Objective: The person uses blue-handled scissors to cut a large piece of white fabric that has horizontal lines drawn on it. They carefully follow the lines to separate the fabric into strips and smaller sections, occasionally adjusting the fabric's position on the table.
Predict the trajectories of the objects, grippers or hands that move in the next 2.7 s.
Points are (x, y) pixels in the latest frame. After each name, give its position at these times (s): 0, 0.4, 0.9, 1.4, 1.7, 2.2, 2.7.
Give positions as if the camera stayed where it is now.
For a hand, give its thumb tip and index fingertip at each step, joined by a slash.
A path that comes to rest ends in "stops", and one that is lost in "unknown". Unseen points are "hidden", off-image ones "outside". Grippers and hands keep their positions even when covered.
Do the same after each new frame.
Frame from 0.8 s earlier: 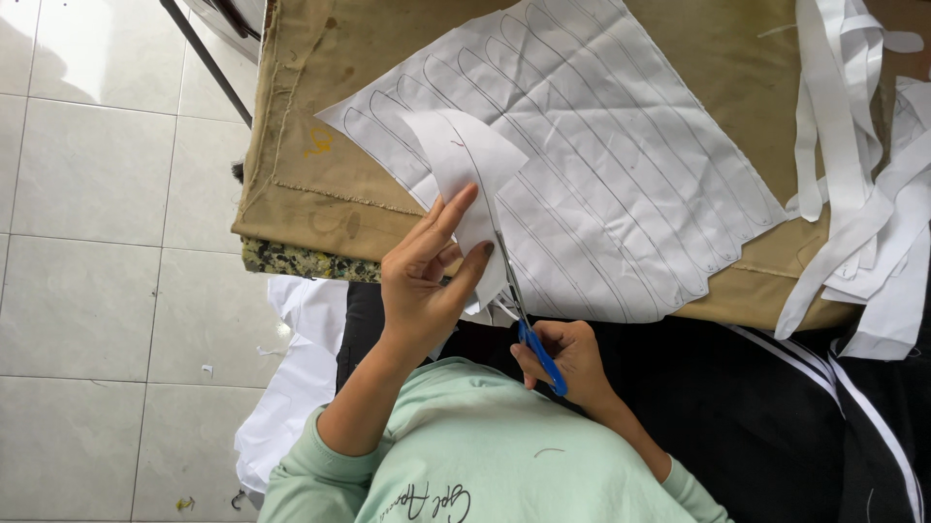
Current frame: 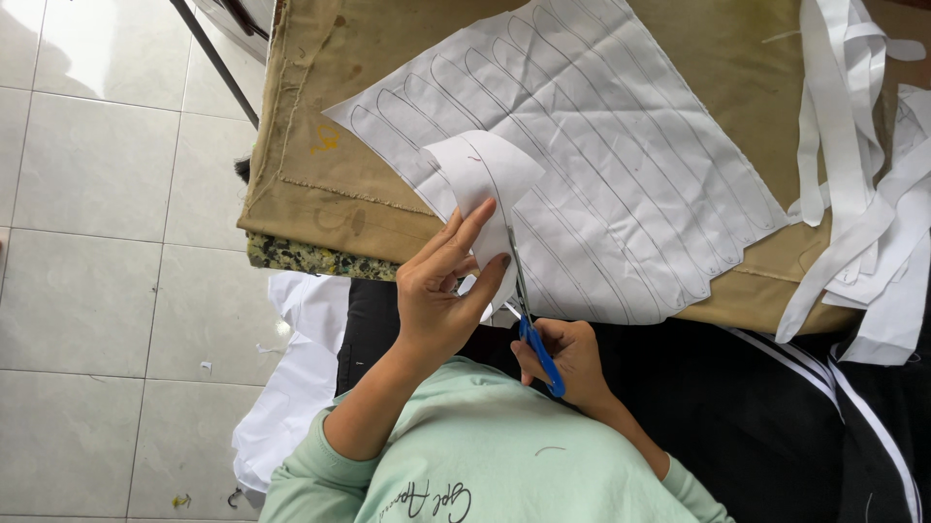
small white fabric piece with a drawn line: (484, 196) (485, 200) (489, 208) (497, 214) (491, 216) (488, 216) (471, 190)
left hand: (499, 259)/(486, 208) (498, 262)/(483, 213) (505, 272)/(491, 221) (508, 281)/(498, 232) (506, 282)/(494, 234) (488, 256)/(473, 198) (481, 245)/(465, 194)

